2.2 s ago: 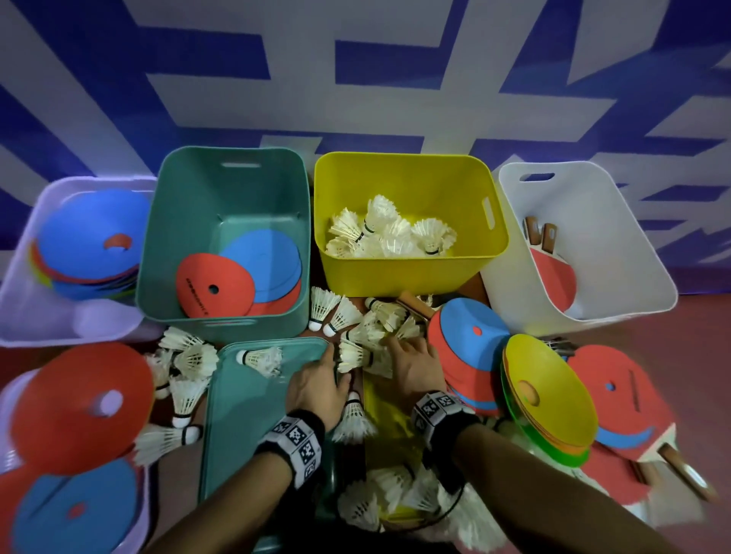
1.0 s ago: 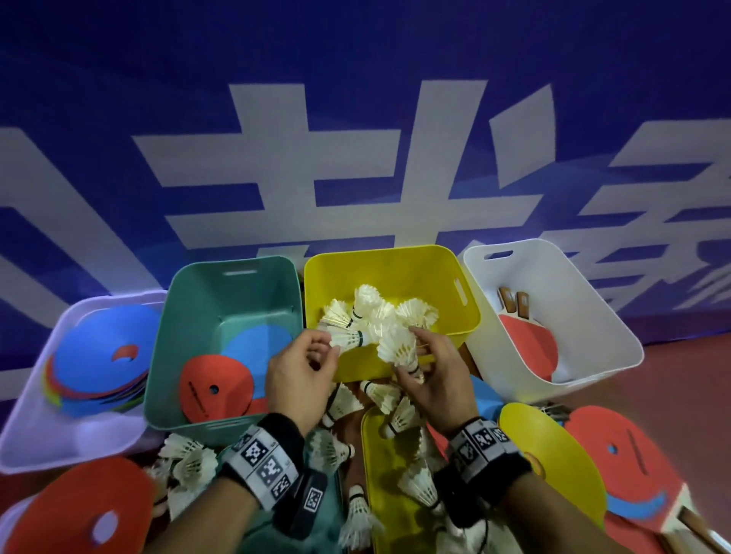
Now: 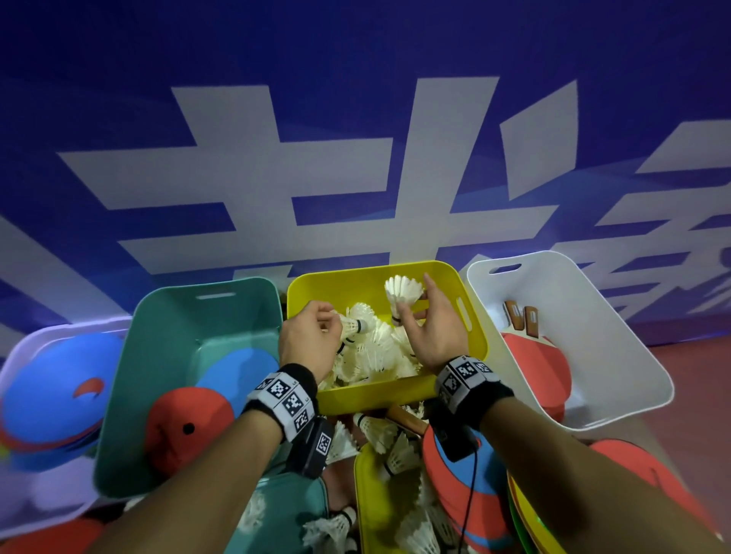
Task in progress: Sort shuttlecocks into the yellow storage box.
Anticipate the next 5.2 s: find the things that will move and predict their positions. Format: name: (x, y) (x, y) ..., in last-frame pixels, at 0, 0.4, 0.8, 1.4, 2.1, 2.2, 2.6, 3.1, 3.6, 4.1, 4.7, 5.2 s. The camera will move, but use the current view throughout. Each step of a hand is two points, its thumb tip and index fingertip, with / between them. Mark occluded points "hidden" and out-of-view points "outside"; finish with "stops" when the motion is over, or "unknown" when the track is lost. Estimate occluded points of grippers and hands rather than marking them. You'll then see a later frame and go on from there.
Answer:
white shuttlecock: (251, 511) (251, 511) (251, 511) (251, 511) (258, 530) (267, 528) (305, 458) (350, 333) hidden hidden hidden hidden
white shuttlecock: (329, 530) (329, 530) (329, 530) (329, 530) (309, 529) (308, 518) (356, 441) (423, 332) hidden hidden hidden hidden
left hand: (335, 314)/(334, 309) (323, 369)/(330, 367) (255, 499)/(263, 494) outside/(200, 542) (255, 551)/(239, 541) (268, 551)/(251, 539) (313, 496)/(296, 483) (348, 352)/(333, 344) (364, 358)/(352, 338) (322, 472)/(325, 462) outside outside
right hand: (400, 300)/(427, 273) (400, 349)/(410, 322) (340, 488)/(344, 457) (328, 540)/(317, 504) (319, 511)/(323, 500) (321, 501)/(326, 485) (367, 433)/(375, 439) (435, 328)/(433, 319) (423, 339)/(426, 321) (382, 430)/(380, 418) (360, 528)/(354, 504) (327, 472)/(330, 444)

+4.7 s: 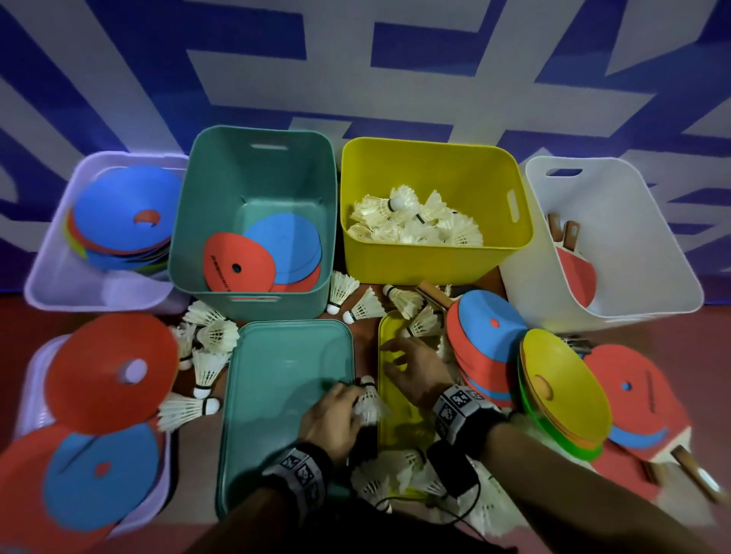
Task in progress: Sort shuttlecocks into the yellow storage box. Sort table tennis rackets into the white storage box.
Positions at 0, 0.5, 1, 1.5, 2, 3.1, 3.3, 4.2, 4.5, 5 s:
white shuttlecock: (368, 403) (346, 395) (340, 364) (367, 269) (392, 221) hidden hidden hidden hidden hidden
white shuttlecock: (364, 306) (358, 302) (366, 305) (409, 257) (445, 232) hidden hidden hidden hidden hidden
white shuttlecock: (371, 480) (371, 480) (371, 480) (371, 480) (371, 480) (371, 480) (371, 480) (371, 480) (370, 496) (373, 480)
left hand: (363, 411)/(366, 385) (328, 382)/(328, 384) (318, 349)/(321, 349) (349, 252)/(350, 249) (379, 204)/(380, 201) (410, 252)/(418, 238) (396, 307)/(406, 294) (373, 511)/(385, 463) (362, 492)/(364, 488) (373, 471)/(365, 476)
right hand: (384, 364)/(380, 347) (359, 319)/(363, 301) (367, 319)/(367, 306) (422, 267)/(421, 242) (473, 225)/(473, 212) (476, 251)/(469, 242) (455, 306)/(452, 302) (527, 406)/(533, 387) (526, 389)/(534, 377) (524, 402)/(529, 401)

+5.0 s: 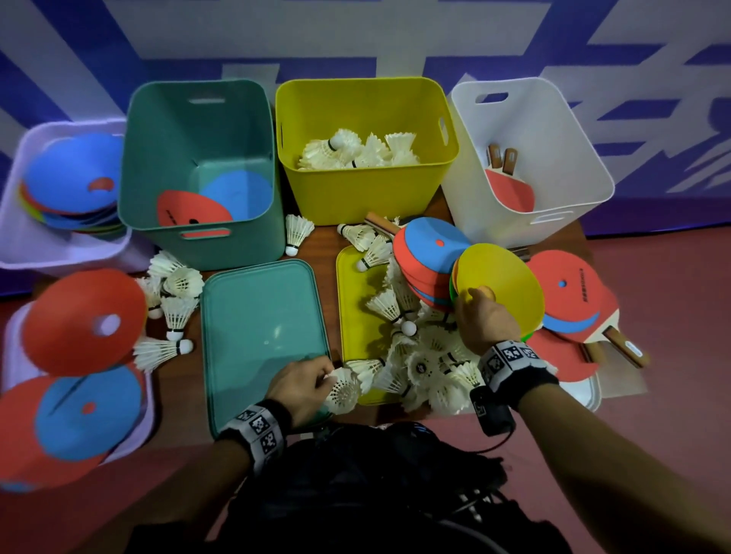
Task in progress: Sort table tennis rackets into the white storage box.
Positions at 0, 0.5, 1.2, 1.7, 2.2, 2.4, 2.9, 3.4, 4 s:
white shuttlecock: (340, 390) (344, 353) (320, 159) hidden hidden hidden hidden hidden hidden
yellow disc cone: (499, 288) (483, 279) (400, 197) (300, 158) (19, 123) (1, 146) (24, 164) stops
red disc cone: (85, 321) (85, 321) (85, 321) (85, 321) (85, 321) (85, 321) (85, 321) (85, 321) (105, 320)
left hand: (336, 375)/(328, 380) (337, 342)/(332, 345) (305, 151)/(301, 154) (246, 175)/(250, 167) (77, 230)/(76, 221) (63, 255)/(67, 239) (129, 283)/(132, 273) (161, 308)/(147, 283) (141, 321)/(136, 311)
right hand: (462, 297)/(470, 300) (457, 298)/(457, 301) (411, 216)/(406, 204) (312, 162)/(303, 147) (42, 158)/(34, 155) (20, 165)/(18, 163) (99, 205)/(94, 205) (239, 303)/(238, 288) (171, 299)/(170, 277)

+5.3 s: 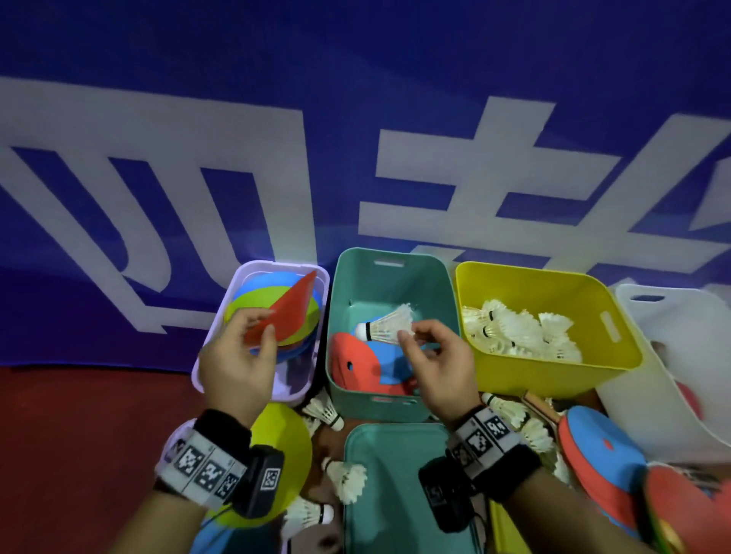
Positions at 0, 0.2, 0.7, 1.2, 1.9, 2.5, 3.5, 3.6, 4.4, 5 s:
red disc cone: (286, 310) (274, 298) (284, 304) (292, 315) (292, 315) (292, 315) (292, 315) (292, 315) hidden hidden
white shuttlecock: (386, 327) (404, 304) (466, 274) hidden hidden hidden hidden hidden hidden hidden
yellow disc cone: (272, 457) (272, 457) (272, 457) (272, 457) (272, 457) (258, 454) (275, 325) (277, 307) stops
white shuttlecock: (345, 477) (345, 477) (345, 477) (345, 477) (345, 477) (338, 492) (388, 366) (410, 345) (489, 312) hidden
left hand: (271, 328)/(272, 319) (281, 315)/(287, 308) (300, 320)/(297, 322) (319, 345)/(323, 340) (298, 499)/(288, 468) (302, 492)/(290, 480) (255, 328)/(256, 330) (263, 310)/(262, 314) (287, 342)/(291, 335) (291, 367)/(292, 355)
right hand: (401, 334)/(406, 338) (415, 307)/(420, 310) (477, 271)/(481, 274) (493, 315)/(494, 311) (358, 500)/(355, 476) (347, 475)/(343, 473) (404, 361)/(393, 350) (424, 340)/(413, 330) (493, 307)/(499, 299) (463, 335)/(461, 319)

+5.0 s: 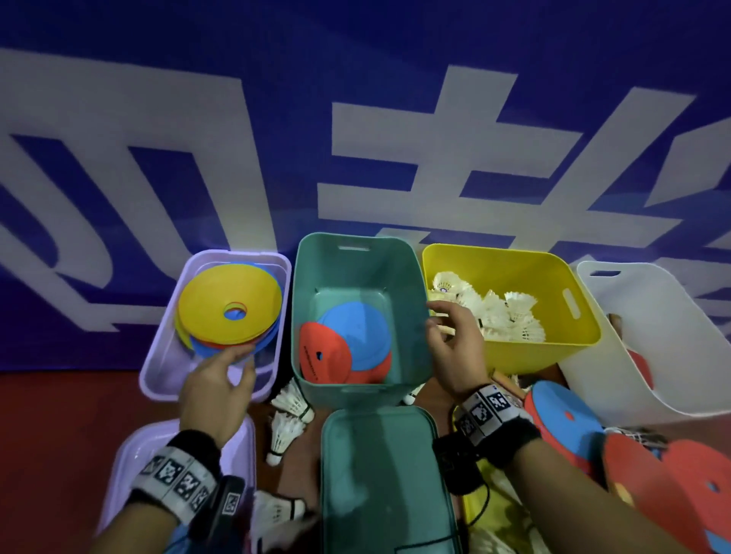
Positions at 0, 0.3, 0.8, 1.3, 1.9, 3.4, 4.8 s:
flat blue marker disc: outside outside outside outside outside (363, 309) (326, 333)
white shuttlecock: (276, 511) (276, 511) (276, 511) (276, 508) (274, 482) (523, 284) hidden
left hand: (248, 366)/(249, 353) (230, 439)/(232, 426) outside/(200, 532) outside/(188, 505) outside/(194, 542) (351, 317)/(356, 300) (292, 448)/(284, 428)
right hand: (429, 322)/(427, 306) (350, 418)/(348, 409) (280, 533)/(272, 478) (280, 524)/(279, 492) (280, 500)/(283, 475) (513, 290)/(523, 294) (421, 382)/(431, 387)

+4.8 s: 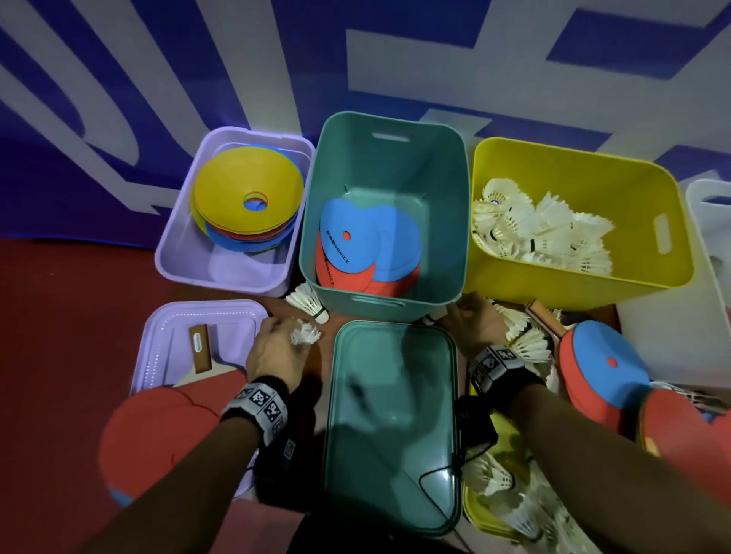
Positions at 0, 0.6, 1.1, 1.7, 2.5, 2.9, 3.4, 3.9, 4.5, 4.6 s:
white shuttlecock: (305, 335) (394, 344) (544, 241) hidden hidden hidden hidden hidden hidden hidden
white shuttlecock: (439, 314) (471, 313) (623, 236) hidden hidden hidden hidden hidden hidden hidden
white shuttlecock: (307, 303) (307, 303) (307, 303) (307, 303) (307, 303) (307, 303) (312, 310) (352, 335) (545, 270) (554, 248)
white shuttlecock: (511, 320) (511, 320) (511, 320) (511, 320) (511, 320) (467, 329) (407, 352) (406, 348) (584, 301) (615, 277)
left hand: (303, 344)/(297, 325) (394, 357)/(387, 355) (540, 256)/(527, 249) (572, 247)/(569, 219) (399, 367)/(408, 350) (325, 337)/(321, 324) (305, 321)/(294, 314) (352, 356)/(347, 358) (549, 287)/(536, 284) (559, 262)/(550, 260)
right hand: (445, 302)/(457, 308) (486, 327)/(493, 336) (654, 254)/(658, 263) (669, 229)/(667, 226) (504, 338)/(495, 312) (472, 340)/(471, 328) (419, 358)/(412, 348) (424, 351)/(432, 318) (624, 304)/(633, 289) (659, 280)/(666, 266)

